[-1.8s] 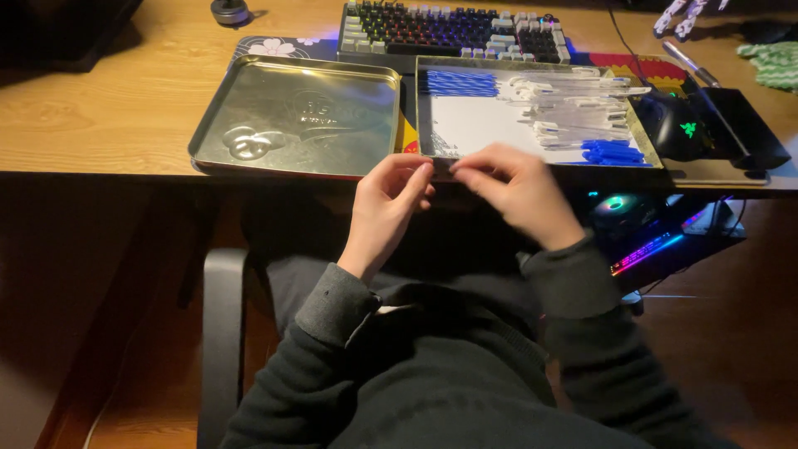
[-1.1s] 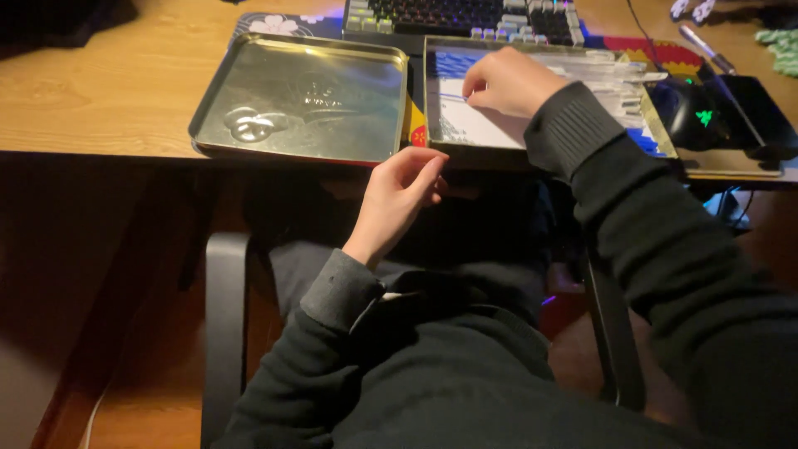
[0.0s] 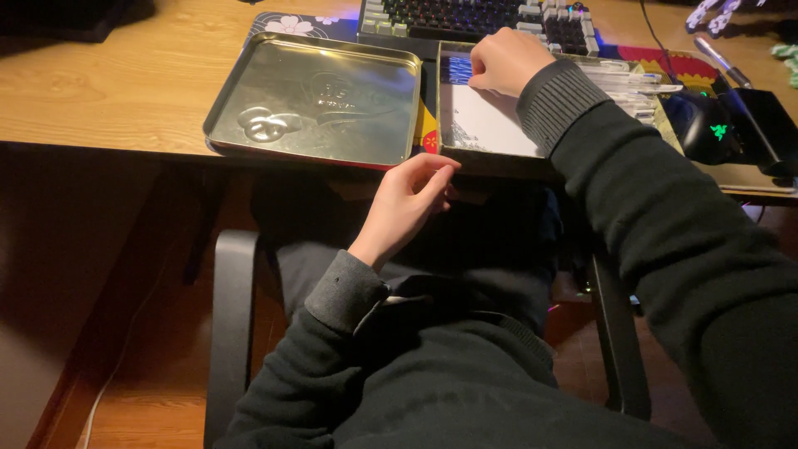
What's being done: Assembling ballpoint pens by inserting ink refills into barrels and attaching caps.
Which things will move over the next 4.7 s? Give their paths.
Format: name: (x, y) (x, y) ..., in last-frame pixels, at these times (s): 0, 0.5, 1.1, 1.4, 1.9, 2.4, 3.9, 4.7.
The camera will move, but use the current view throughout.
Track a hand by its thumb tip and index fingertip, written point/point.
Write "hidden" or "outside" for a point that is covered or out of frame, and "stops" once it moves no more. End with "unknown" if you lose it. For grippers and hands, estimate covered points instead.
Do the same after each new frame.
left hand: (451, 169)/(459, 172) (464, 174)/(480, 181) (494, 192)/(490, 193) (486, 183)/(480, 192) (473, 169)/(479, 181) (459, 155)/(464, 173) (459, 165)/(459, 167) (449, 162)/(456, 154)
right hand: (473, 77)/(484, 83) (490, 43)/(486, 81) (571, 128)/(507, 107) (583, 133)/(502, 91) (562, 129)/(480, 98) (528, 142)/(455, 124) (481, 159)/(444, 155) (475, 161)/(443, 155)

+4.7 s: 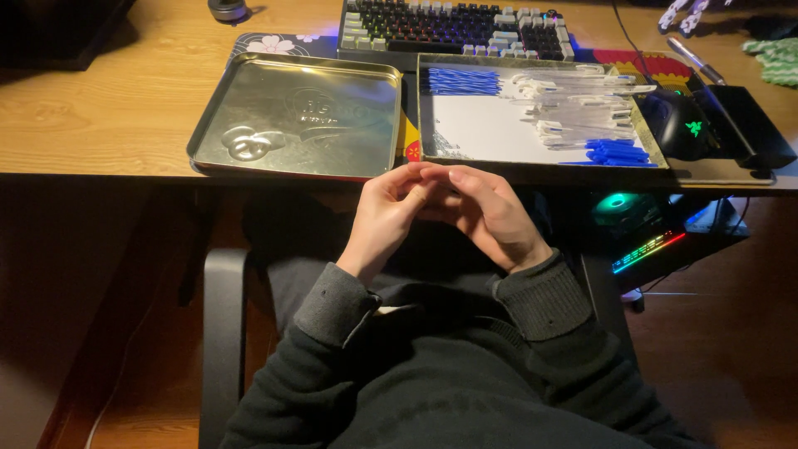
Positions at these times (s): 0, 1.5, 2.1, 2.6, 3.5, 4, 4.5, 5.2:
left hand: (430, 174)/(437, 166) (439, 191)/(443, 181) (442, 191)/(443, 193) (441, 192)/(442, 193) (439, 193)/(443, 191) (440, 193)/(443, 191) (439, 198)/(444, 193) (441, 188)/(456, 197)
right hand: (452, 173)/(422, 169) (446, 175)/(424, 176) (443, 184)/(426, 174) (443, 185)/(424, 177) (442, 187)/(422, 179) (441, 186)/(419, 179) (433, 190)/(416, 182) (556, 99)/(555, 79)

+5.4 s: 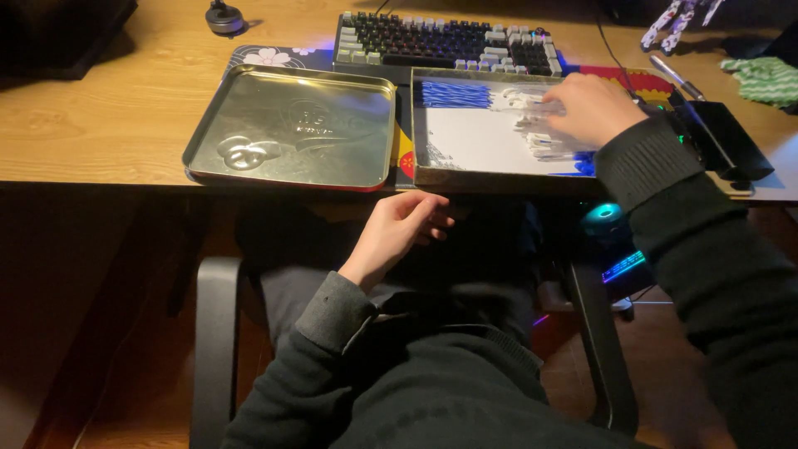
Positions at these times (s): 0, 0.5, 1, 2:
clear plastic pen barrel: (539, 107) (538, 80) (480, 127) (415, 180)
left hand: (436, 199)/(450, 206) (434, 198)/(449, 202) (440, 185)/(449, 180) (414, 174)/(424, 171)
right hand: (552, 117)/(544, 101) (546, 87)/(543, 86) (456, 155)/(453, 141) (465, 154)/(460, 144)

